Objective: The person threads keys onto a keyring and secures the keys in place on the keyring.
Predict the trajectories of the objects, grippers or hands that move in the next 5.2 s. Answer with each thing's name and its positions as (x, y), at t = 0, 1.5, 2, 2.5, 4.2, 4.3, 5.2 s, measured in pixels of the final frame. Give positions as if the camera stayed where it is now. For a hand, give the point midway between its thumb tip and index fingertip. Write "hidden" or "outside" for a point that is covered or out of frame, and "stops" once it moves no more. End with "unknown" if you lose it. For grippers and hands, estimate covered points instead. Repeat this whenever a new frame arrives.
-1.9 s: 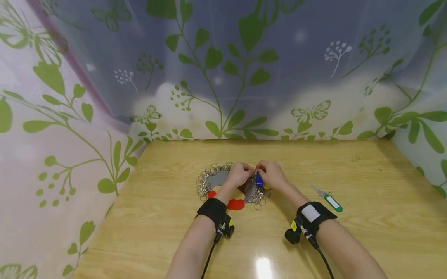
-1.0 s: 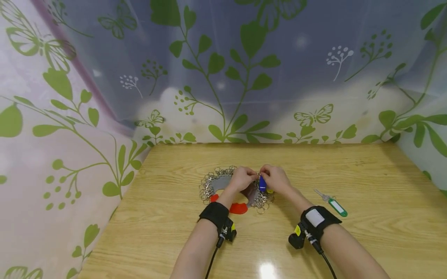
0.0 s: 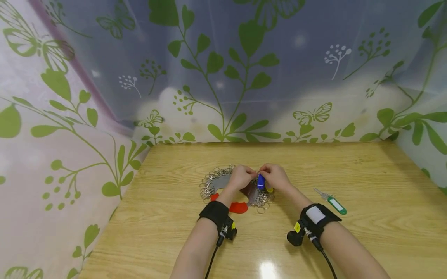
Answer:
key with blue tag: (261, 181) (262, 182) (261, 182) (266, 172) (269, 173) stops
key with green tag: (334, 203) (334, 203) (334, 203) (334, 203) (323, 199) (322, 199) (308, 193)
left hand: (256, 172) (255, 173) (255, 172) (252, 170) (242, 168) (243, 168) (249, 169)
right hand: (259, 170) (257, 170) (256, 170) (260, 165) (322, 191) unknown

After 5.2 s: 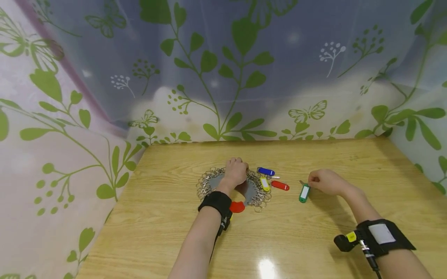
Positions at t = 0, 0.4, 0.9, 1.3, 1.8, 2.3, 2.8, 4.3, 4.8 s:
key with green tag: (305, 191) (294, 172) (279, 175) (267, 179) (262, 180) stops
right hand: (304, 182) (295, 169) (270, 163) (255, 167) stops

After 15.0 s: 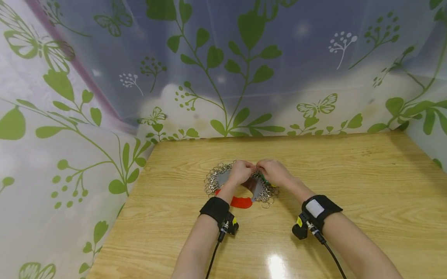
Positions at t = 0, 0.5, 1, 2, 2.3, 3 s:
key with green tag: (263, 177) (263, 177) (263, 178) (263, 179) (262, 178) (260, 166)
right hand: (256, 168) (256, 166) (257, 167) (255, 167) (255, 167) (255, 159)

